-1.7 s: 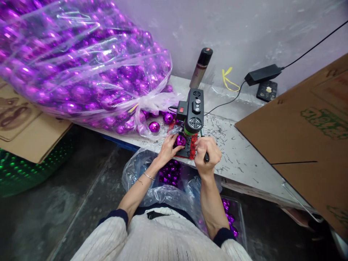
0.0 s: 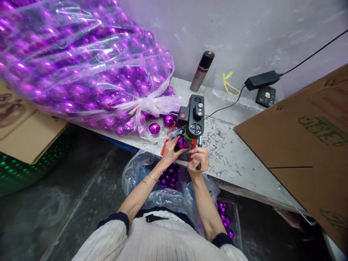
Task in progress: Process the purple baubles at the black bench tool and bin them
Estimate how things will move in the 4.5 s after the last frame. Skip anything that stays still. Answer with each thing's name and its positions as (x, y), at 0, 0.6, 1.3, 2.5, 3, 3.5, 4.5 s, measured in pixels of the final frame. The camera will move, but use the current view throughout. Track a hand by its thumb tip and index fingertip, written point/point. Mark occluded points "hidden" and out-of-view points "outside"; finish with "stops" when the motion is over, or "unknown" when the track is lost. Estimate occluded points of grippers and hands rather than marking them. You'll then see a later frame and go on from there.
purple bauble: (154, 129) (154, 129) hidden (171, 132) (180, 142) (182, 143) (183, 143)
black drill press lever: (198, 165) (211, 158) (205, 163) (207, 161) (212, 158) (206, 162) (211, 159)
left hand: (185, 149)/(181, 136) (185, 157)/(181, 142) (165, 131)/(166, 124) (172, 131)/(170, 126) (184, 147)/(180, 135) (187, 149)/(181, 136) (187, 149)/(181, 137)
right hand: (196, 156)/(190, 158) (205, 147)/(197, 153) (200, 151)/(193, 156) (204, 148)/(196, 154) (207, 143)/(199, 151) (202, 150)/(195, 154) (207, 145)/(198, 153)

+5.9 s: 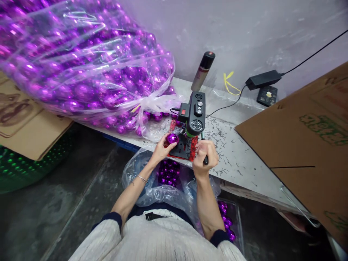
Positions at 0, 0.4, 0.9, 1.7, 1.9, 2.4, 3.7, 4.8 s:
purple bauble: (172, 139) (181, 141) (180, 143) (182, 142) (183, 142) (182, 141) (177, 163) hidden
black drill press lever: (206, 159) (205, 160) (205, 160) (205, 161) (203, 162) (198, 163) (204, 160) (202, 160)
left hand: (176, 142)/(172, 133) (184, 147)/(180, 135) (184, 149)/(180, 136) (185, 148)/(183, 136) (185, 149)/(183, 136) (185, 149)/(183, 136) (173, 125)/(172, 121) (165, 133)/(168, 129)
right hand: (202, 146)/(195, 153) (202, 147)/(195, 153) (201, 147)/(194, 153) (201, 148)/(194, 153) (198, 150)/(193, 154) (196, 154)/(190, 156) (200, 148)/(193, 154) (200, 148)/(193, 154)

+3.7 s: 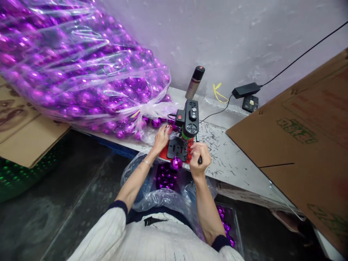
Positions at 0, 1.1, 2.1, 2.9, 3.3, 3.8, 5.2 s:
purple bauble: hidden (168, 141) (172, 142) (179, 145) (180, 146) (179, 145) hidden
purple bauble: (156, 123) (156, 123) (156, 123) (156, 123) (156, 123) (156, 123) (161, 128)
black drill press lever: (200, 159) (199, 160) (206, 153) (202, 158) (196, 163) (194, 163) (198, 159)
left hand: (170, 130)/(169, 126) (163, 137)/(165, 133) (175, 144)/(171, 136) (184, 151)/(179, 139) (184, 151)/(179, 140) (184, 151)/(179, 140) (163, 126)/(158, 123)
right hand: (197, 149)/(190, 155) (196, 149)/(190, 154) (201, 140)/(195, 148) (198, 147)/(191, 151) (192, 154)/(187, 156) (191, 154)/(186, 156) (194, 148)/(189, 152)

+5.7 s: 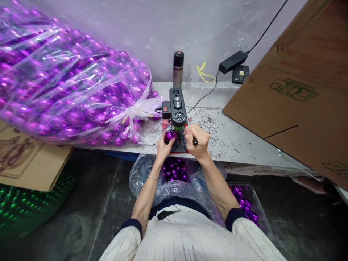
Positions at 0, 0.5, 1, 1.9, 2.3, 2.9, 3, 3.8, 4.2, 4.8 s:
purple bauble: (170, 136) (176, 137) (176, 138) (176, 137) (177, 165) hidden hidden hidden hidden hidden
purple bauble: hidden hidden hidden hidden hidden hidden (156, 122) (165, 141) (172, 141) (178, 139)
black drill press lever: (195, 141) (195, 144) (192, 151) (196, 144) (195, 145) (193, 148) (193, 147) (196, 141) (196, 142) (196, 145)
left hand: (175, 137)/(169, 131) (181, 143)/(174, 132) (180, 143)/(175, 133) (181, 143)/(175, 132) (182, 169)/(176, 154) (160, 119)/(161, 118) (159, 119)/(159, 118) (169, 140)/(163, 133) (177, 143)/(173, 135) (182, 143)/(177, 132)
right hand: (186, 130)/(183, 137) (187, 134)/(183, 139) (186, 142)/(183, 146) (190, 134)/(185, 141) (189, 135)/(184, 142) (188, 138)/(184, 144) (188, 138)/(184, 145) (188, 131)/(185, 140) stops

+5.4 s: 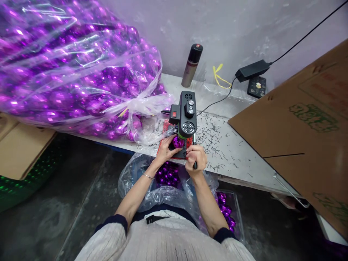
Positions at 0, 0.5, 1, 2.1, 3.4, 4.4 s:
purple bauble: hidden hidden hidden (152, 120) (175, 140) (173, 138)
black drill press lever: (195, 165) (194, 164) (201, 161) (197, 163) (202, 160) (203, 159)
left hand: (182, 149)/(177, 135) (182, 149)/(177, 135) (181, 148)/(177, 135) (157, 121)/(153, 114) (179, 147)/(175, 134) (175, 143)/(174, 134)
right hand: (190, 154)/(186, 157) (190, 155)/(186, 157) (196, 148)/(189, 153) (194, 150)/(188, 158) (196, 147)/(189, 153) (196, 146)/(190, 152)

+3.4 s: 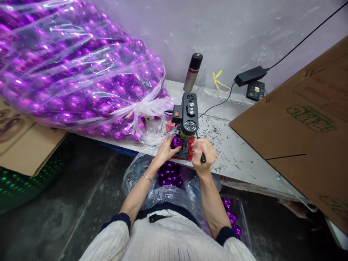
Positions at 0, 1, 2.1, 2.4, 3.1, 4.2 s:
black drill press lever: (203, 157) (204, 156) (196, 162) (195, 163) (196, 162) (199, 159)
left hand: (180, 148)/(177, 136) (177, 143)/(176, 135) (183, 149)/(178, 137) (183, 149)/(178, 137) (183, 148)/(178, 136) (162, 125)/(157, 117)
right hand: (197, 145)/(190, 151) (197, 144)/(191, 150) (192, 153)/(187, 155) (192, 154)/(187, 156) (194, 150)/(188, 155) (195, 147)/(188, 152)

